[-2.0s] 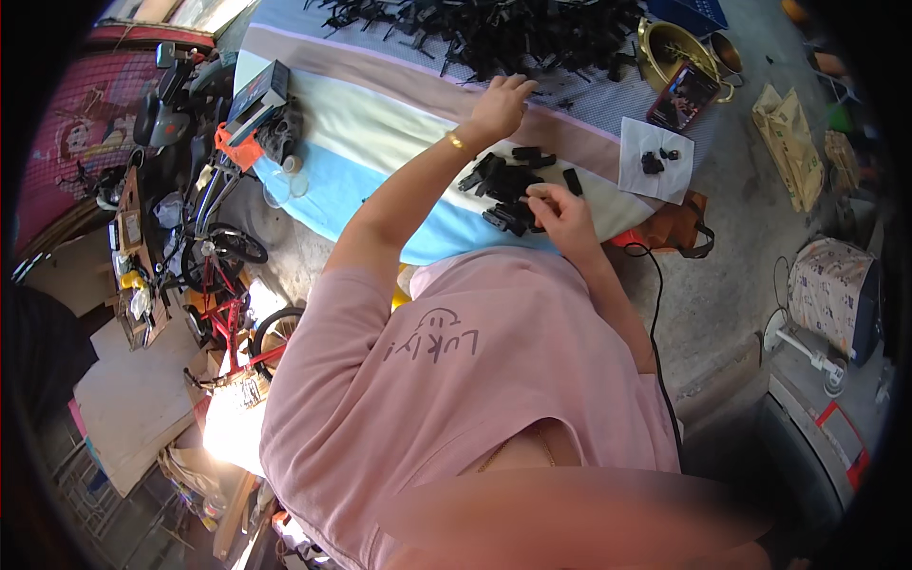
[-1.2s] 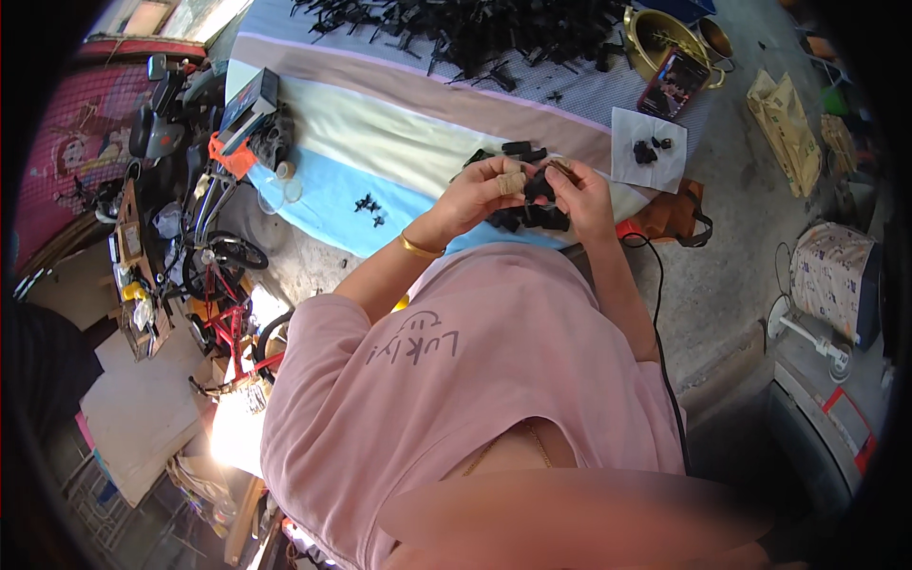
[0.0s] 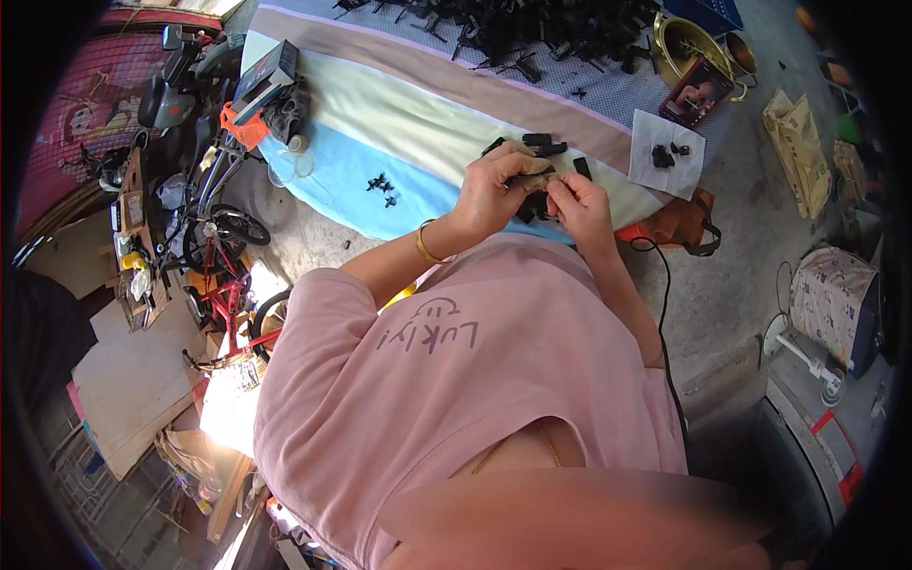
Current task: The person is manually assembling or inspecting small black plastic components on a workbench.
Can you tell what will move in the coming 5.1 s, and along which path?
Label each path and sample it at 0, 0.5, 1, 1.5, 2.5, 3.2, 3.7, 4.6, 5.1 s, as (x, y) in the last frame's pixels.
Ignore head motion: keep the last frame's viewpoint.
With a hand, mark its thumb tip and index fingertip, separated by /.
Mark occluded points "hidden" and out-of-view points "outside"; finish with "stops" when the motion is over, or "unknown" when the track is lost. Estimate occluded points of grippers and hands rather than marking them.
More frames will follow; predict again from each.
small metal blade tool: (550, 177) (566, 186) (560, 173) (552, 172) (555, 180) (569, 164) (557, 171) (569, 177) (569, 187)
black plastic component: hidden hidden hidden hidden (516, 60) (552, 187) (542, 167) (548, 184) (558, 197)
left hand: (540, 179)/(541, 164) (538, 169)/(554, 157) (551, 189)/(554, 160) (545, 183)/(544, 162) (528, 85)/(540, 72) (564, 207)/(577, 170) (549, 182)/(553, 160) (544, 201)/(555, 143) (552, 204)/(548, 198)
right hand: (550, 179)/(548, 194) (562, 190)/(567, 180) (570, 176)/(559, 180) (558, 175)/(551, 191) (555, 187)/(552, 178) (554, 172)/(569, 153) (564, 173)/(553, 180) (563, 186)/(566, 172) (566, 186)/(559, 174)

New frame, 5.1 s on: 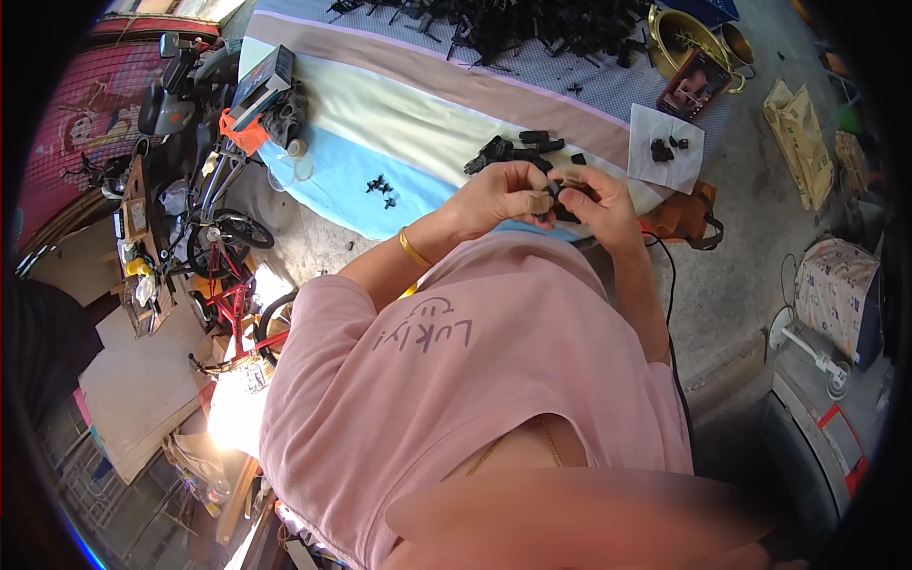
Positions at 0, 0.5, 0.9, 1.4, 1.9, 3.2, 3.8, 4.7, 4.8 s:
small metal blade tool: (566, 184) (549, 175) (540, 176) (530, 182) (545, 163) (552, 170) (556, 161) (552, 170) (549, 173)
black plastic component: (554, 194) (540, 169) (522, 175) hidden hidden hidden hidden hidden hidden
black plastic component: hidden hidden hidden (485, 48) (534, 140) (540, 163) (546, 148) (538, 167) (536, 167)
left hand: (548, 201)/(545, 195) (541, 188)/(543, 163) (532, 183)/(533, 167) (498, 59)/(480, 41) (534, 140)/(528, 107) (545, 177)/(543, 158) (538, 158)/(542, 136) (549, 191)/(554, 160) (546, 189)/(550, 160)
right hand: (562, 183)/(555, 171) (558, 180)/(552, 187) (542, 179)/(540, 187) (542, 185)/(538, 184) (540, 177)/(547, 161) (559, 171)/(551, 178) stops

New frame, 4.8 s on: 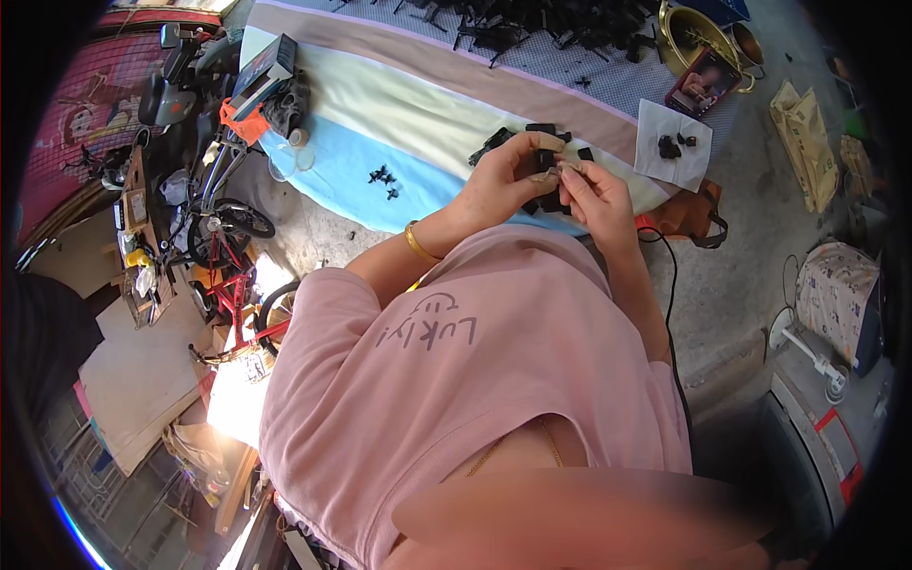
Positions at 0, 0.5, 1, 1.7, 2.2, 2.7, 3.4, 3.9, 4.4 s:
small metal blade tool: (557, 167) (549, 166) (546, 170) (572, 146) (567, 156) (558, 162) (560, 160) (576, 176) (569, 168)
black plastic component: hidden hidden (488, 46) (553, 147) (552, 151) (549, 152) (545, 146) (560, 183) (558, 169)
left hand: (555, 183)/(559, 154) (544, 173)/(545, 161) (503, 64)/(494, 53) (541, 171)/(539, 164) (550, 173)/(556, 142) (549, 168)/(549, 143) (544, 154)/(544, 133) (557, 180)/(571, 162) (559, 187)/(569, 156)
right hand: (568, 171)/(557, 169) (551, 168)/(546, 177) (555, 175)/(552, 168) (570, 154)/(568, 143) (571, 168)/(565, 153) (568, 165)/(559, 172) (560, 170)/(555, 170) (568, 185)/(576, 170) (575, 171)/(567, 174)

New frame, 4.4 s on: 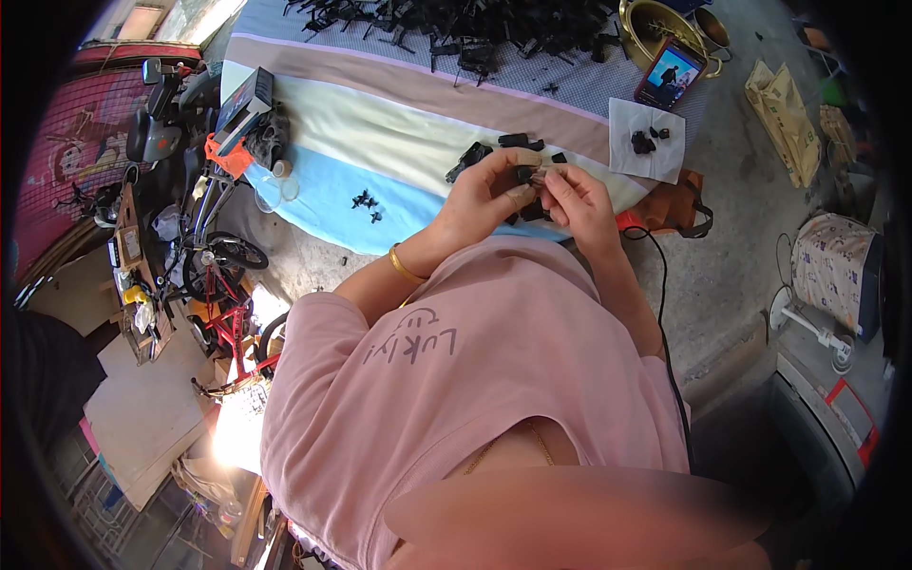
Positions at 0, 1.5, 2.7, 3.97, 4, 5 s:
small metal blade tool: (540, 175) (523, 190) (547, 180) (537, 174) (537, 173) (559, 193)
black plastic component: hidden (458, 57) (530, 159) (517, 170) (518, 170) (526, 176)
left hand: (532, 195)/(538, 163) (481, 89)/(476, 63) (535, 181)/(539, 148) (528, 183)/(525, 160) (528, 183)/(525, 160) (515, 161)/(534, 151)
right hand: (546, 178)/(539, 182) (531, 194)/(523, 188) (535, 189)/(541, 183) (547, 176)/(540, 178) (546, 177)/(540, 180) (551, 195)/(560, 185)

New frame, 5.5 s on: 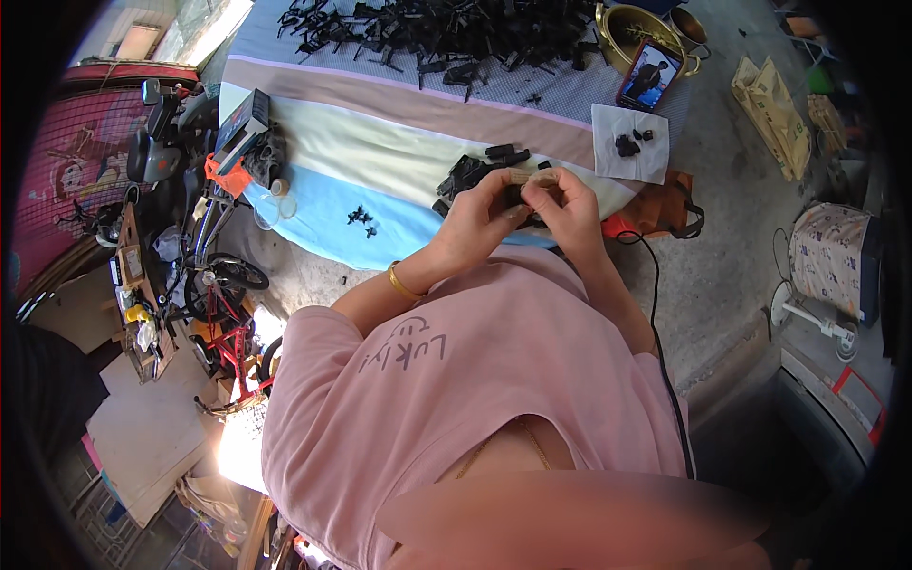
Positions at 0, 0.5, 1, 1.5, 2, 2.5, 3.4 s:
small metal blade tool: (531, 192) (523, 188) (517, 189) (516, 190) (503, 208) (535, 181) hidden
black plastic component: (513, 197) (508, 185) (501, 187) (486, 172) hidden hidden hidden
black plastic component: hidden hidden hidden hidden (453, 68) (511, 159) (490, 243)
left hand: (523, 214)/(526, 180) (519, 201)/(520, 173) (511, 198)/(511, 180) (489, 192)/(494, 157) (465, 76)/(464, 64) (494, 162)/(504, 147) (502, 194)/(524, 186)
right hand: (525, 192)/(529, 184) (530, 195)/(517, 193) (521, 194)/(514, 201) (526, 195)/(519, 188) (511, 215)/(507, 205) (528, 193)/(531, 175) (515, 205)/(516, 201)

